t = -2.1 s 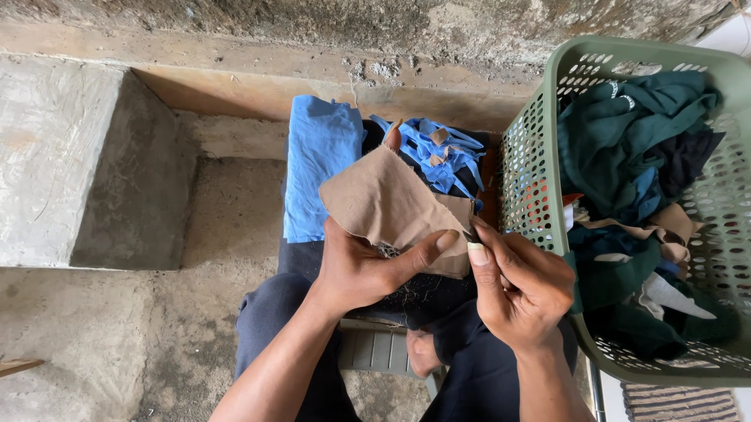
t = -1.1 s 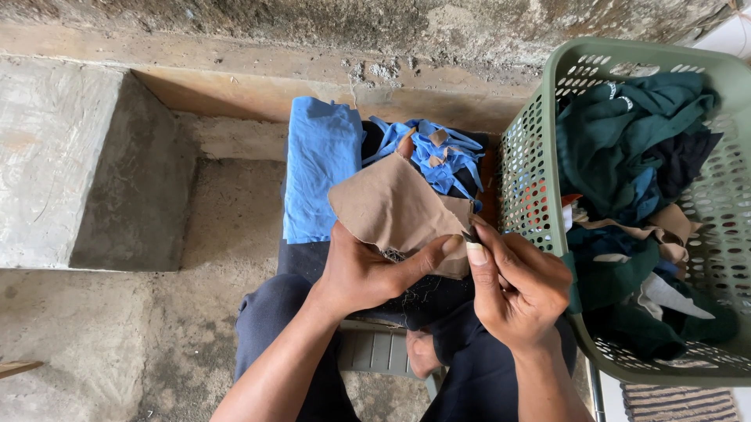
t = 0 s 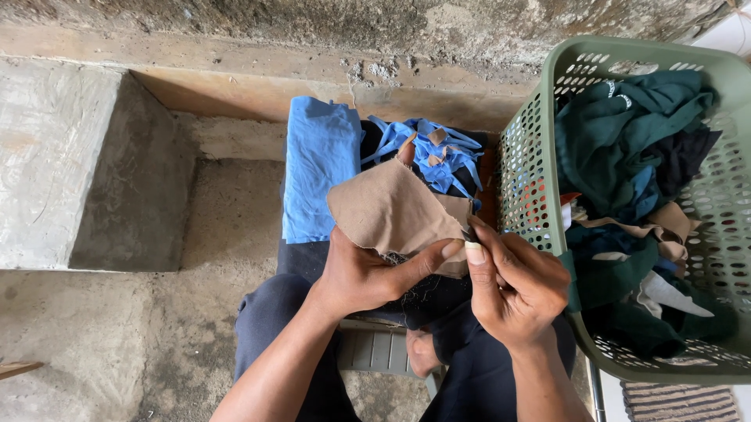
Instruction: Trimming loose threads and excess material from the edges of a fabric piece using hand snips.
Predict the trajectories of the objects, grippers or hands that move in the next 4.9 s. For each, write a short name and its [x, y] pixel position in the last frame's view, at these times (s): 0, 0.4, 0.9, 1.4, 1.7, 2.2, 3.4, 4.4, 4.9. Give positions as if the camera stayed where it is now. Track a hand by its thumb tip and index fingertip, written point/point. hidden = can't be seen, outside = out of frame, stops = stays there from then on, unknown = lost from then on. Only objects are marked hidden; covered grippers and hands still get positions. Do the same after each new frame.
tan fabric piece: [391, 210] [390, 211] [390, 211] [397, 209] [400, 209] [404, 210] [400, 218] [407, 216] [399, 214]
metal thread snips: [471, 236] [470, 237] [471, 238] [491, 254] [498, 261] [493, 246] [472, 238] [496, 256] [469, 240]
left hand: [447, 247]/[393, 150] [448, 248]/[395, 152] [449, 246]/[391, 147] [453, 247]/[425, 162] [452, 246]/[421, 153] [450, 232]/[436, 188] [448, 241]/[433, 182] [448, 228]/[433, 161] [445, 229]/[427, 169]
right hand: [475, 246]/[475, 226] [475, 248]/[475, 227] [476, 249]/[475, 229] [479, 255]/[482, 227] [467, 243]/[469, 243] [493, 248]/[485, 209] [480, 248]/[473, 226] [471, 238]/[476, 241] [469, 247]/[477, 213]

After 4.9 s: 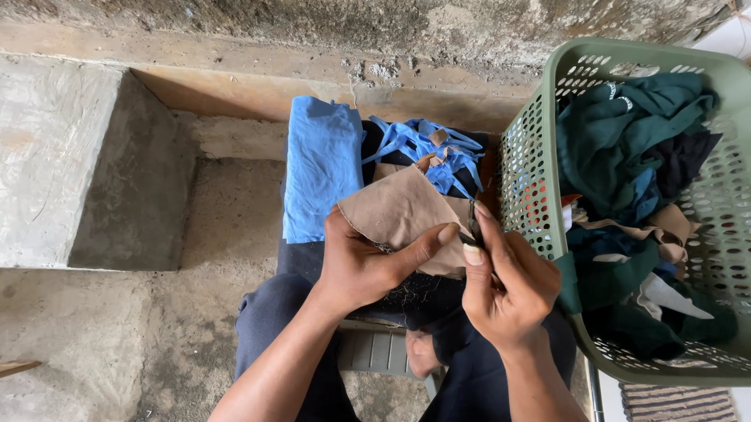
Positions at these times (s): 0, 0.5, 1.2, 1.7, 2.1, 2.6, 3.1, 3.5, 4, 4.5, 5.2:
metal thread snips: [472, 241] [471, 236] [489, 254] [492, 247] [472, 243] [477, 250] stops
left hand: [448, 229]/[431, 170] [452, 236]/[438, 193] [452, 236]/[427, 240] [443, 224]/[389, 245] [449, 238]/[444, 210] [450, 248]/[430, 215] [450, 249]/[429, 219] [450, 250]/[428, 192] [449, 250]/[429, 205] stops
right hand: [473, 248]/[480, 214] [472, 249]/[479, 225] [456, 250]/[472, 230] [489, 259]/[484, 217] [477, 254]/[469, 222] [484, 260]/[471, 233] [485, 261]/[475, 236] [484, 260]/[479, 232] [480, 262]/[476, 235] stops

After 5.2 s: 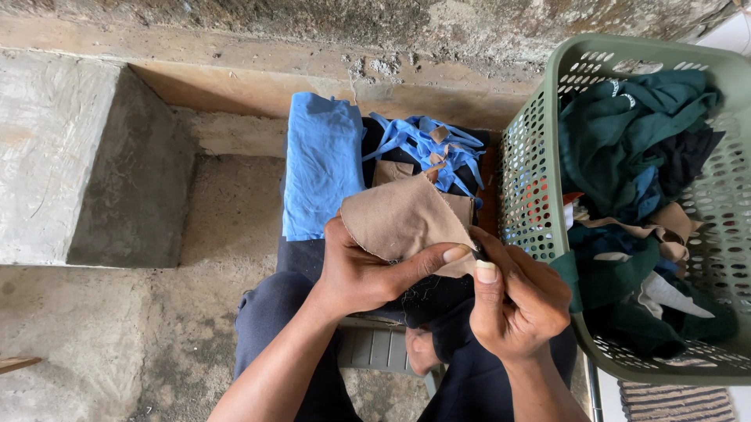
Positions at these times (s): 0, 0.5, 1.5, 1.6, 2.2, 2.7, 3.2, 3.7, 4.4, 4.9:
tan fabric piece: [407, 222] [408, 222] [406, 217] [405, 217] [416, 223] [421, 230] stops
metal thread snips: [480, 253] [480, 252] [497, 263] [499, 264] [483, 234] [481, 243] [482, 245] [486, 246] [484, 254] [482, 251]
left hand: [453, 251]/[433, 203] [455, 252]/[434, 188] [444, 228]/[428, 187] [440, 228]/[422, 178] [454, 246]/[431, 241] [460, 255]/[415, 265] [460, 262]/[447, 206] [463, 267]/[451, 196] [461, 266]/[451, 197] [460, 268]/[449, 208]
right hand: [487, 264]/[479, 239] [488, 262]/[479, 239] [470, 247]/[475, 255] [470, 246]/[473, 256] [494, 246]/[487, 220] [487, 256]/[485, 233] [488, 256]/[483, 238] [490, 259]/[486, 234] [488, 265]/[483, 247] [486, 263]/[481, 252]

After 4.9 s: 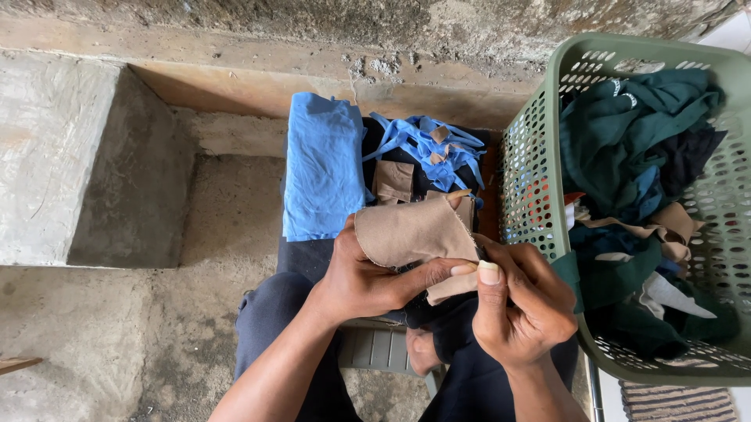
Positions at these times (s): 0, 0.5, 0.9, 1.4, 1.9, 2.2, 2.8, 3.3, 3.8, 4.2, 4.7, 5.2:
metal thread snips: [482, 253] [485, 255] [484, 256] [484, 256] [484, 257] [484, 255] [490, 252] [507, 269] [502, 259] [484, 255] [485, 253] [486, 249]
left hand: [460, 270]/[449, 210] [457, 270]/[442, 246] [460, 275]/[452, 227] [459, 275]/[452, 230] [464, 281]/[464, 217] [466, 281]/[462, 217] [464, 279]/[457, 232] [457, 242]/[389, 266] [452, 236]/[396, 260] [455, 246]/[434, 251] [457, 243]/[433, 253] [459, 245]/[426, 260]
right hand: [486, 266]/[481, 254] [491, 268]/[480, 245] [491, 268]/[480, 247] [493, 269]/[481, 248] [492, 271]/[483, 247] [491, 268]/[484, 249] [499, 270]/[485, 245] [472, 253]/[481, 261] [510, 268]/[490, 258] [495, 260]/[463, 248] [496, 255]/[488, 302] [495, 255]/[483, 297]

